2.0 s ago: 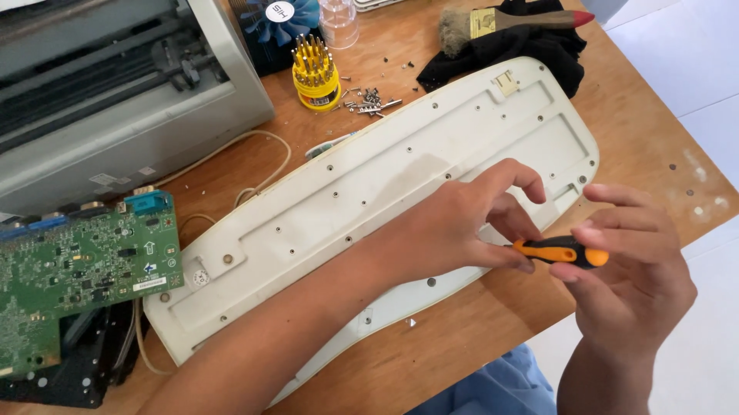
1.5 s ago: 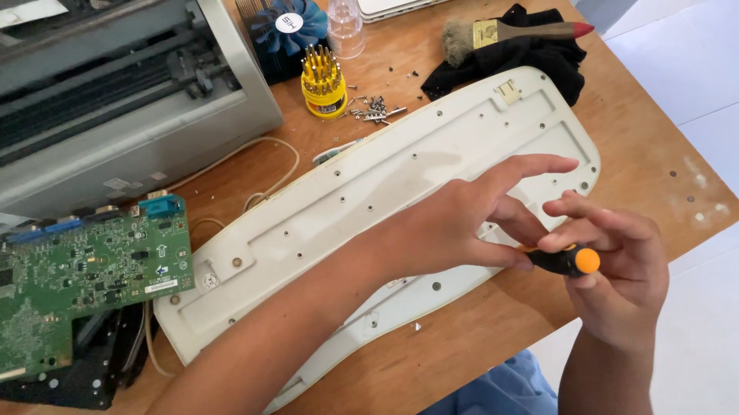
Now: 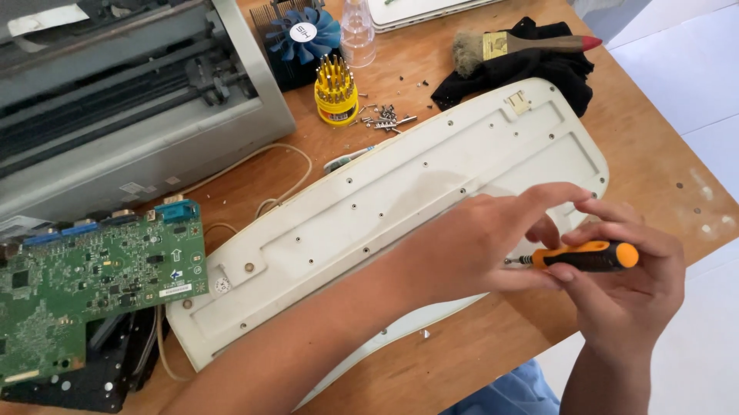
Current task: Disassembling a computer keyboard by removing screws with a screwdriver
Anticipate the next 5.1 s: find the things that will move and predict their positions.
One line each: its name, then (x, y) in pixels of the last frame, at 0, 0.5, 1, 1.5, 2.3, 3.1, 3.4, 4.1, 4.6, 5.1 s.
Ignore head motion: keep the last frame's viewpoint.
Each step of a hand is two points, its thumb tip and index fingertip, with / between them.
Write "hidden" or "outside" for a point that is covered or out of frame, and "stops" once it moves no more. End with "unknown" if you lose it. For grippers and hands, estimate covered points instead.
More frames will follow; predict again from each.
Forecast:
orange and black screwdriver: (574, 257) (630, 245) (627, 235) (624, 242) (679, 156) (662, 160) (672, 166) (660, 165) (660, 164) (651, 173)
left hand: (566, 284)/(582, 206) (511, 262)/(496, 261) (346, 125)/(375, 129) (336, 124)/(358, 127) (576, 173)/(600, 159) (621, 182)/(668, 143) (672, 183)/(686, 160) (650, 184)/(673, 157) (648, 182)/(646, 164) (656, 187)/(630, 158)
right hand: (558, 261)/(611, 234) (648, 250)/(682, 234) (639, 237)/(673, 224) (637, 246)/(686, 238) (691, 151)/outside (671, 163)/outside (681, 162)/outside (651, 166)/(719, 153) (652, 169)/(720, 147) (672, 182)/(702, 154)

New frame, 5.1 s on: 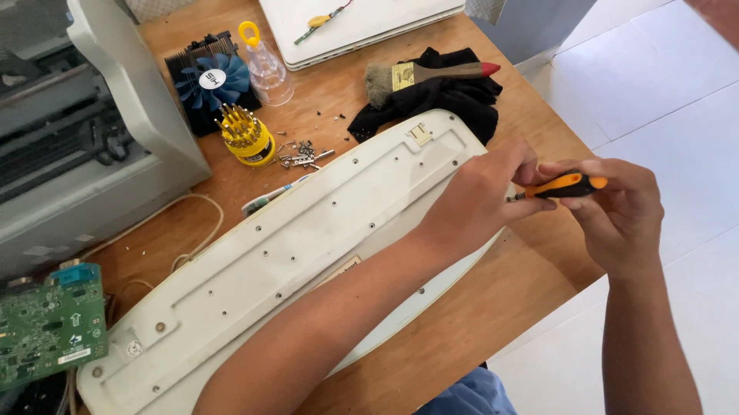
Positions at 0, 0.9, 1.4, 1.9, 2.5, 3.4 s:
orange and black screwdriver: (560, 188) (569, 184) (564, 190) (579, 158) hidden (509, 237)
beige wired keyboard: (309, 267) (309, 267) (309, 267) (309, 267) (309, 267) (320, 305)
left hand: (554, 206)/(524, 181) (549, 198)/(516, 171) (551, 210)/(517, 171) (516, 196)/(517, 154) outside outside
right hand: (570, 199)/(589, 172) (569, 196)/(607, 169) (559, 202)/(595, 173) (563, 162)/(587, 134) unknown

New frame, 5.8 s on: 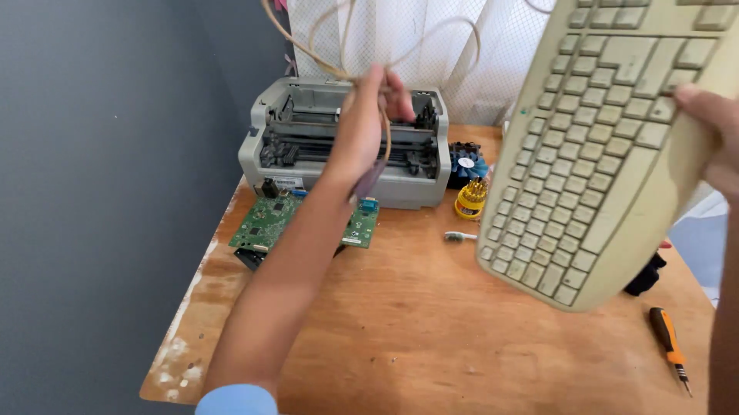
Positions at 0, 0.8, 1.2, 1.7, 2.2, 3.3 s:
large green circuit board with ports: (294, 224) (294, 224) (294, 224) (294, 224) (306, 225) (391, 107)
left hand: (378, 75)/(404, 97) (350, 66)/(350, 67) (331, 89)/(331, 93) (316, 103)/(341, 79) (254, 161)/(246, 146) (268, 205)/(271, 199)

